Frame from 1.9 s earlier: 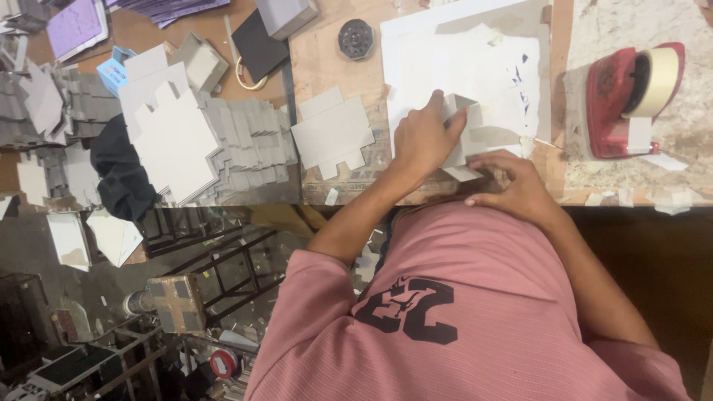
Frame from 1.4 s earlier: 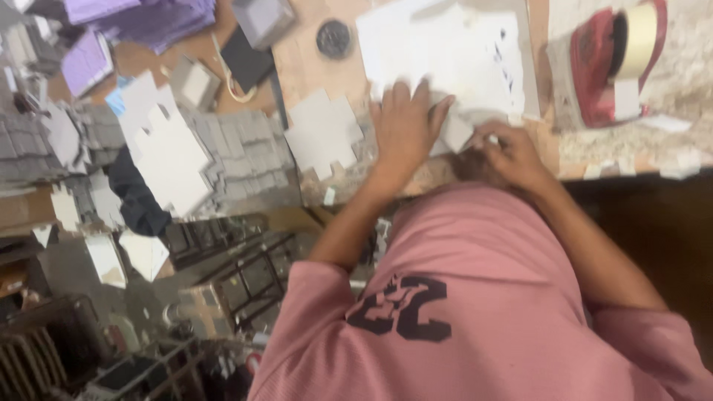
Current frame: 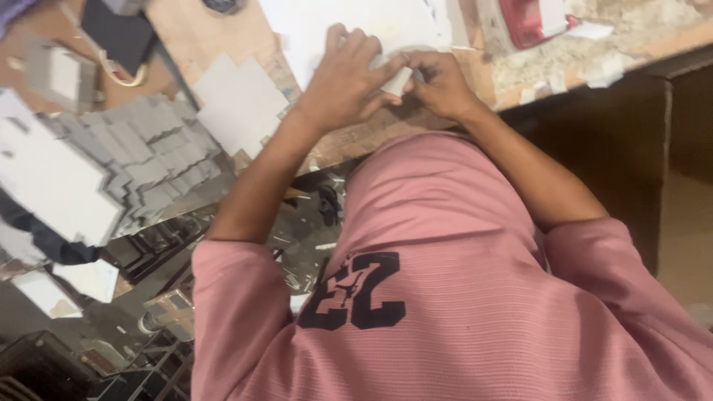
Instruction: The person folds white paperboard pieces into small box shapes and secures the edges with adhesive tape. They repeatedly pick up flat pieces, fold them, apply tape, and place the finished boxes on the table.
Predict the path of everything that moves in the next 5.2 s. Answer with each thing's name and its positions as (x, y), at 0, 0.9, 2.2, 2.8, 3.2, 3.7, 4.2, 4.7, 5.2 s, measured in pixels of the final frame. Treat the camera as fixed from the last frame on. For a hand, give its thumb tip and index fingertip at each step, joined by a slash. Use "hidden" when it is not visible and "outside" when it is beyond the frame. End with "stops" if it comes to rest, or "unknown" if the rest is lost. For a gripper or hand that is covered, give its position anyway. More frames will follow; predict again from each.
folded paperboard box: (394, 76) (406, 78) (409, 77) (406, 78) (399, 77) (397, 78) (398, 80) (405, 73) (402, 65)
left hand: (398, 105)/(403, 58) (408, 102)/(407, 58) (405, 103)/(406, 59) (404, 104)/(404, 60) (406, 105)/(404, 59) (399, 105)/(402, 62) (401, 105)/(403, 49) (400, 104)/(400, 38) (403, 101)/(401, 32)
right hand: (400, 84)/(397, 77) (438, 68)/(448, 43) (578, 50)/outside (596, 57)/(662, 9) (463, 73)/outside (418, 73)/outside (409, 81)/outside (411, 82)/(415, 30) (413, 86)/(411, 35)

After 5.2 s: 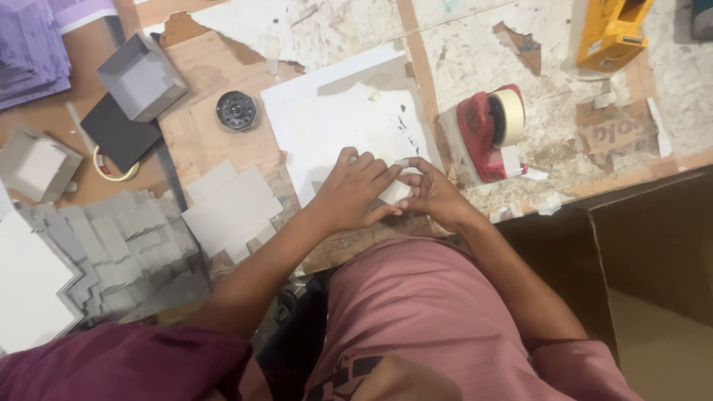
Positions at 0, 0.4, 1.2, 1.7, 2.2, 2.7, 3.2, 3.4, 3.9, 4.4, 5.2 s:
folded paperboard box: (394, 189) (392, 191) (396, 200) (393, 198) (364, 214) (380, 173) (392, 174) (391, 175) (394, 168) stops
left hand: (397, 217)/(398, 168) (396, 215)/(395, 167) (393, 223)/(394, 176) (398, 225)/(394, 175) (358, 187)/(330, 157) (344, 190)/(362, 155) (395, 190)/(394, 146) (398, 188)/(401, 149) (399, 183)/(402, 149) (400, 183)/(402, 150) (405, 186)/(403, 152)
right hand: (401, 205)/(398, 168) (402, 206)/(400, 171) (416, 192)/(423, 164) (411, 190)/(420, 169) (397, 203)/(421, 166) (416, 179)/(445, 145) (410, 179)/(440, 145) (409, 177)/(438, 145) (407, 171)/(433, 142) (409, 171)/(426, 144) (412, 173)/(426, 134)

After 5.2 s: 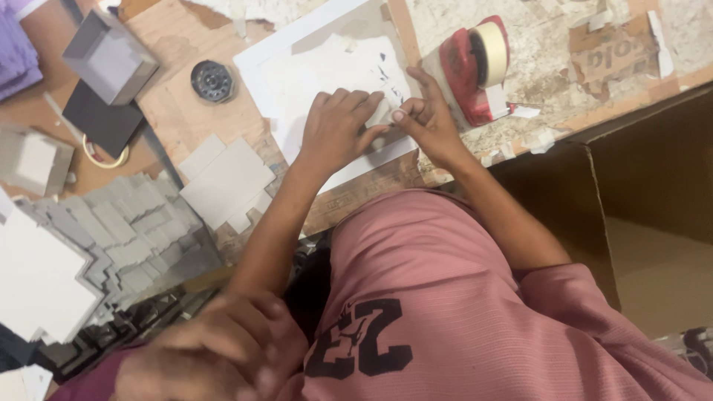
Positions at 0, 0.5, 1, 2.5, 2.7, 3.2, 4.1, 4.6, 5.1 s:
folded paperboard box: (379, 115) (373, 120) (374, 121) (366, 135) (374, 134) (362, 128) (369, 121) (361, 133) (396, 121)
left hand: (387, 131)/(381, 93) (382, 137)/(377, 100) (383, 138)/(378, 101) (372, 103)/(354, 119) (374, 103)/(347, 99) (364, 105)/(342, 126) (367, 109)/(343, 129) (373, 150)/(344, 146) (370, 172)/(371, 167)
right hand: (395, 116)/(408, 70) (389, 110)/(390, 62) (387, 112)/(390, 65) (515, 137)/(522, 138) (489, 138)/(490, 136) (390, 140)/(405, 89) (374, 131)/(383, 100) (383, 115)/(377, 107) (422, 155)/(434, 119)

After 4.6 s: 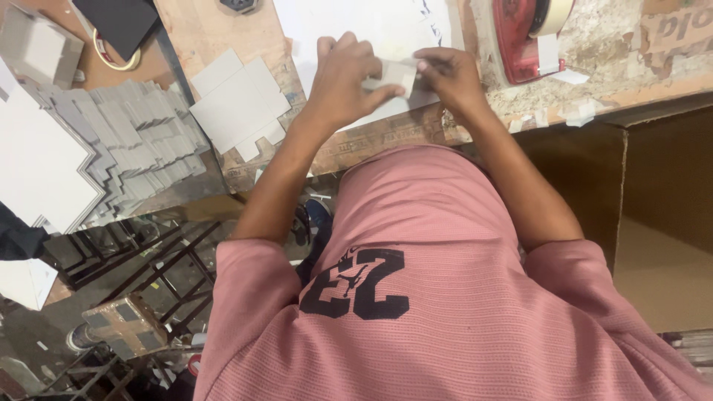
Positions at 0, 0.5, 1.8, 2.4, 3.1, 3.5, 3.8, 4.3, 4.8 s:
folded paperboard box: (394, 78) (438, 63) hidden hidden hidden hidden hidden hidden hidden
paperboard box blank: (239, 104) (239, 104) (240, 138) (233, 145) (352, 100) (335, 96) (351, 75) (371, 85) (386, 74)
left hand: (405, 95)/(375, 87) (397, 121)/(400, 115) (249, 110)/(226, 88) (310, 94)/(287, 44) (352, 70)/(367, 39) (337, 59)/(345, 45) (348, 71)/(361, 43) (370, 97)/(368, 61) (395, 92)/(402, 49)
right hand: (421, 63)/(416, 54) (458, 107)/(481, 65) (413, 109)/(418, 81) (334, 148)/(307, 79) (409, 55)/(402, 35) (385, 59)/(391, 46) (402, 64)/(409, 59) (412, 84)/(408, 82) (414, 83)/(404, 41)

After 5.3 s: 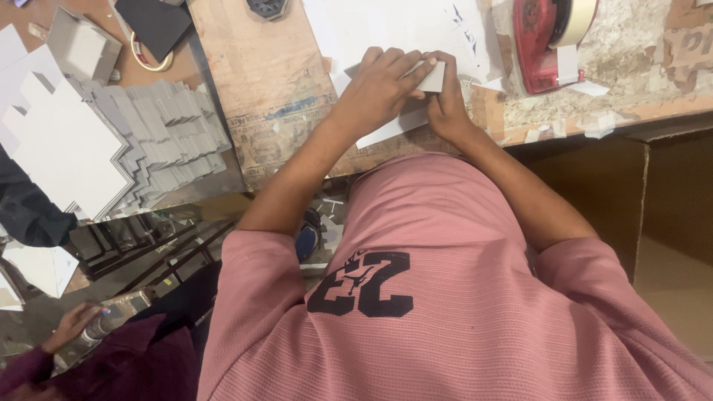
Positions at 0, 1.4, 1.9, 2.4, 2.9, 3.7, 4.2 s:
piece of masking tape: hidden hidden hidden hidden (571, 59) (533, 55) (446, 30)
right hand: (439, 94)/(431, 56) (564, 78)/(554, 84) (562, 88)/(567, 95) (603, 95)/(619, 78) (568, 71)/(560, 89) (508, 103)/(536, 63) (445, 80)/(478, 5)

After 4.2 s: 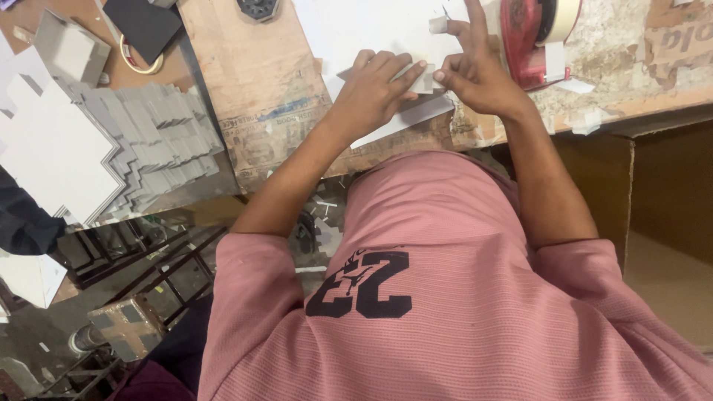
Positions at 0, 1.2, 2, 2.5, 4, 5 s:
paperboard box blank: (414, 81) (406, 98) (429, 92) (433, 90) (434, 91) (438, 68)
piece of masking tape: (439, 26) (429, 83) (448, 59) (467, 52) hidden hidden
left hand: (416, 100)/(424, 63) (426, 69)/(391, 22) (432, 113)/(443, 69) (434, 111)/(446, 67) (435, 110)/(447, 68) (433, 94)/(443, 58)
right hand: (440, 76)/outside (420, 152)/(435, 92) (438, 103)/(437, 93) (450, 94)/(465, 65) (448, 97)/(443, 97) (447, 90)/(454, 51)

